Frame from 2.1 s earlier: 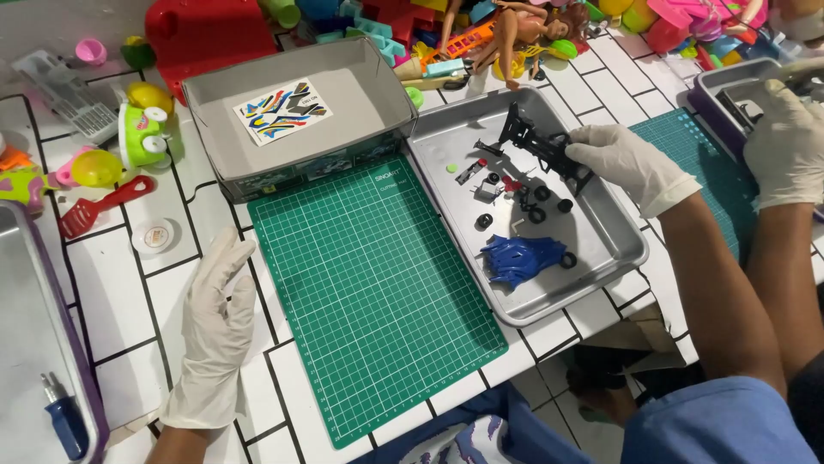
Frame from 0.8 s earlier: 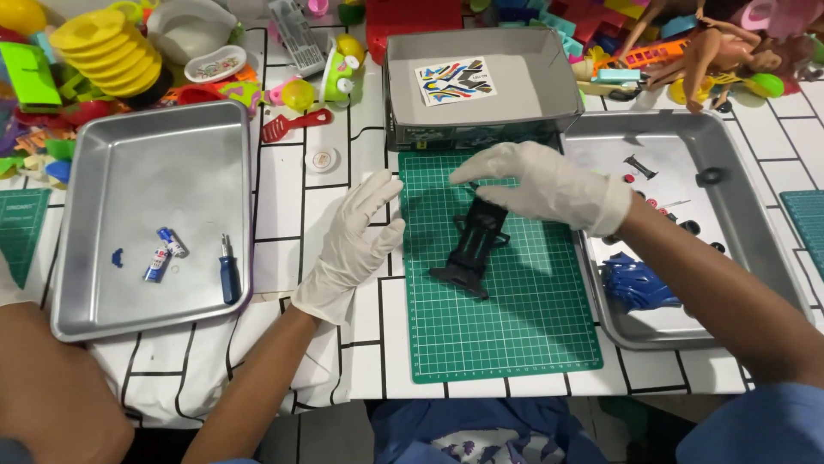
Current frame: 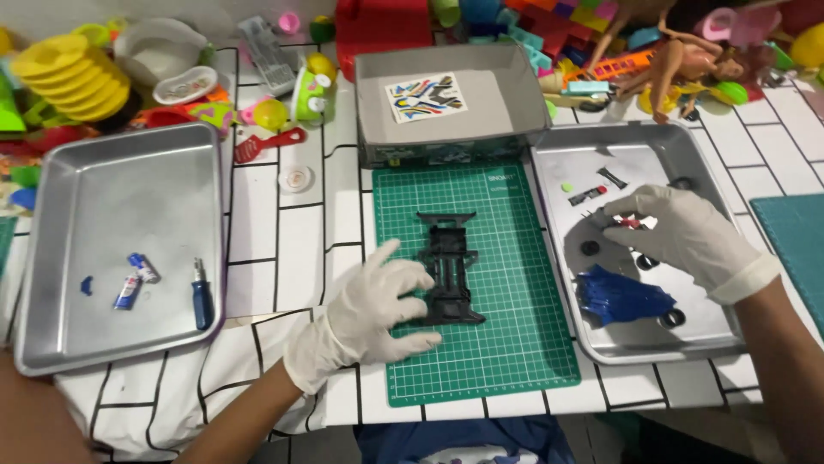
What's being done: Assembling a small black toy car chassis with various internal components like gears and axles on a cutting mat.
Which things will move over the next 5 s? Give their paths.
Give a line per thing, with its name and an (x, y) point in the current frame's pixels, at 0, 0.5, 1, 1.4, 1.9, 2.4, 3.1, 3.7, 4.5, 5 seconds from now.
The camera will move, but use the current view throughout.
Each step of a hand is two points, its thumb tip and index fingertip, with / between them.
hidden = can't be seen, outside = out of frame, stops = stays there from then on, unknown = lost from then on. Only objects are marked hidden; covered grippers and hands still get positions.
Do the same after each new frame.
left hand: (441, 340)/(417, 318) (446, 318)/(448, 226) (449, 328)/(436, 208) (447, 344)/(445, 214) (448, 336)/(449, 214) (440, 330)/(439, 214) (450, 328)/(449, 213) (449, 331)/(449, 212) (453, 336)/(444, 209) (448, 331)/(434, 202)
right hand: (611, 238)/(601, 219) (608, 232)/(603, 216) (605, 229)/(597, 200) (601, 213)/(610, 185) (585, 222)/(596, 202) (613, 221)/(613, 216) (644, 180)/(645, 181) (613, 215)/(605, 209) (597, 222)/(599, 201) (596, 206)/(590, 191)

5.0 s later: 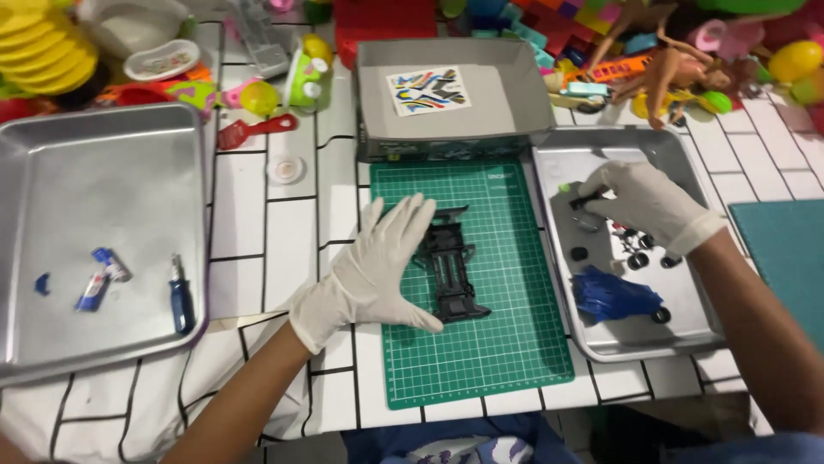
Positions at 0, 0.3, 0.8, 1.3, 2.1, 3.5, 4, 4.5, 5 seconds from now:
small black wheel: (661, 314) (661, 314) (661, 314) (661, 314) (661, 314) (661, 314) (661, 315) (634, 238) (588, 170)
small black wheel: (597, 206) (597, 206) (597, 206) (597, 206) (603, 205) (676, 301) hidden hidden hidden
flat black plastic strip: (583, 200) (597, 193) (670, 227) hidden hidden (667, 232) stops
left hand: (443, 334)/(433, 202) (442, 333)/(430, 201) (442, 330)/(435, 203) (441, 329)/(435, 204) (444, 327)/(435, 203) (450, 293)/(442, 200) (445, 280)/(423, 188) (441, 281)/(419, 188) (446, 287)/(420, 182)
right hand: (589, 210)/(583, 194) (609, 195)/(608, 191) (678, 240)/(683, 237) (624, 229)/(622, 225) (615, 213)/(598, 199) (681, 310)/(670, 294) (659, 326)/(662, 312) (635, 255)/(627, 231) (583, 175)/(578, 154)

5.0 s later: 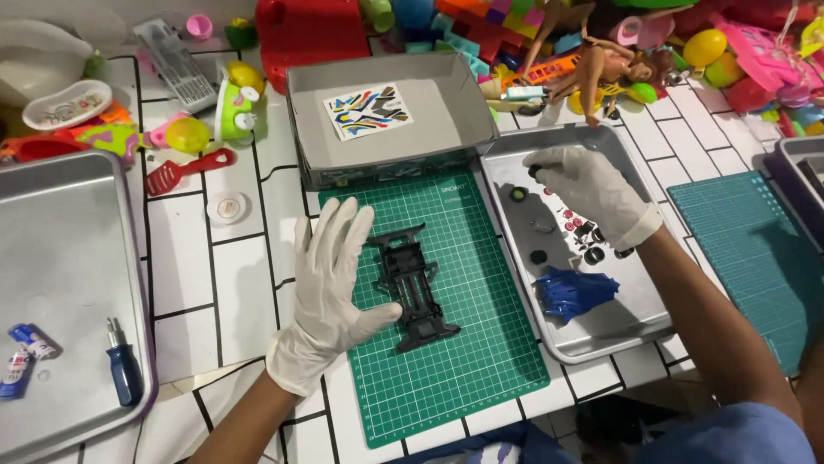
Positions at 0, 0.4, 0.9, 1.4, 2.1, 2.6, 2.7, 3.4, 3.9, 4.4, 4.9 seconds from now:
small black wheel: (536, 170) (519, 192) (520, 192) (527, 173) (525, 176) (522, 177) (522, 178) (572, 178) (596, 176) (591, 187) (591, 187)
right hand: (531, 175)/(524, 155) (521, 201)/(509, 179) (515, 198)/(503, 172) (529, 182)/(524, 159) (531, 180)/(523, 154) (527, 182)/(517, 165) (529, 185)/(517, 170) (576, 188)/(567, 165) (594, 198)/(582, 174) (606, 239)/(594, 206) (606, 194)/(587, 171)

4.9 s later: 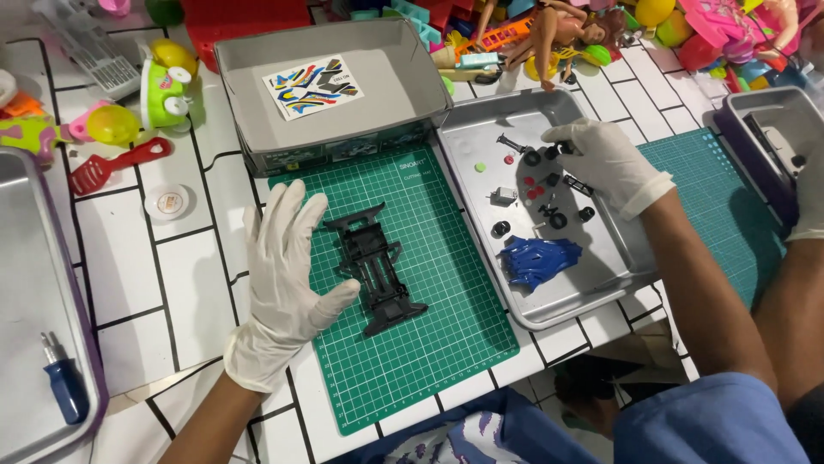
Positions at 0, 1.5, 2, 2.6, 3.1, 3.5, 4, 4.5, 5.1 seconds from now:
small black wheel: (550, 152) (468, 180) (481, 176) (479, 178) (400, 259) (380, 285) (385, 282) (392, 270) (385, 288)
left hand: (357, 284)/(320, 197) (367, 287)/(322, 197) (368, 285)/(323, 195) (362, 282)/(329, 197) (382, 281)/(360, 244) (382, 293)/(370, 275) (383, 289)/(364, 257) (395, 290)/(369, 244) (387, 289)/(381, 272)
right hand: (564, 159)/(545, 137) (466, 193)/(450, 170) (486, 183)/(468, 160) (486, 190)/(467, 181) (404, 278)/(400, 244) (392, 300)/(388, 268) (394, 287)/(389, 262) (404, 286)/(400, 257) (394, 293)/(394, 266)

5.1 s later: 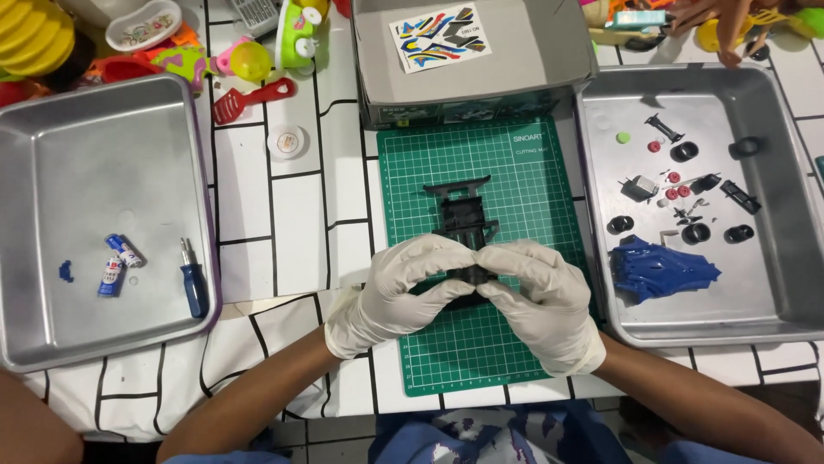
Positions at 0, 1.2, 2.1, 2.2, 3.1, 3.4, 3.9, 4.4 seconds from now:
small black wheel: (475, 273) (474, 270) (462, 280) (465, 282) (617, 226) (658, 212) (699, 202) (699, 202)
left hand: (477, 274)/(475, 256) (483, 284)/(462, 241) (468, 276)/(452, 249) (470, 284)/(460, 260) (410, 282)/(402, 191) (366, 368)/(373, 185) (387, 381)/(376, 199) (327, 221)/(230, 125)
right hand: (482, 279)/(488, 252) (483, 280)/(485, 262) (473, 293)/(483, 260) (477, 287)/(481, 266) (594, 250)/(592, 233) (643, 192)/(642, 170) (705, 154)/(693, 130) (702, 186)/(681, 169)

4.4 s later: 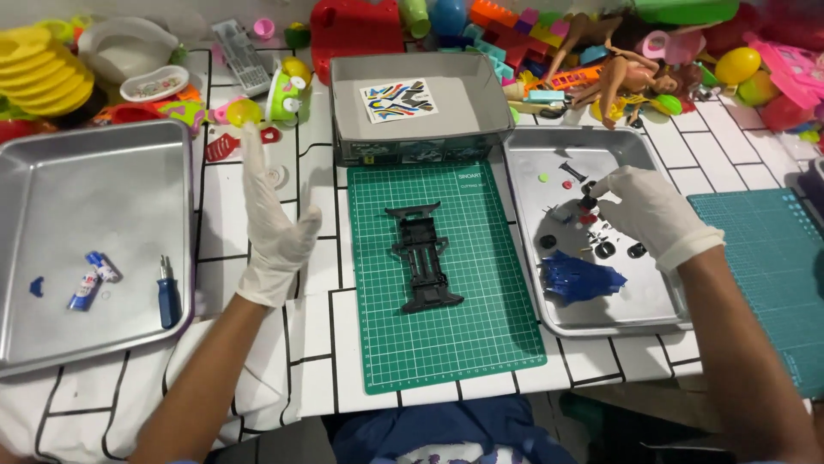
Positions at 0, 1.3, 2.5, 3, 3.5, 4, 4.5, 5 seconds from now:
left hand: (318, 212)/(248, 136) (374, 248)/(298, 183) (378, 272)/(309, 208) (376, 264)/(306, 206) (383, 241)/(331, 198) (376, 242)/(370, 202) (393, 265)/(367, 206) (413, 297)/(385, 245)
right hand: (614, 210)/(597, 199) (434, 406)/(384, 325) (492, 389)/(447, 254) (716, 289)/(552, 155) (474, 222)/(541, 149) (491, 221)/(562, 131) (675, 151)/(724, 48) (450, 313)/(447, 260)

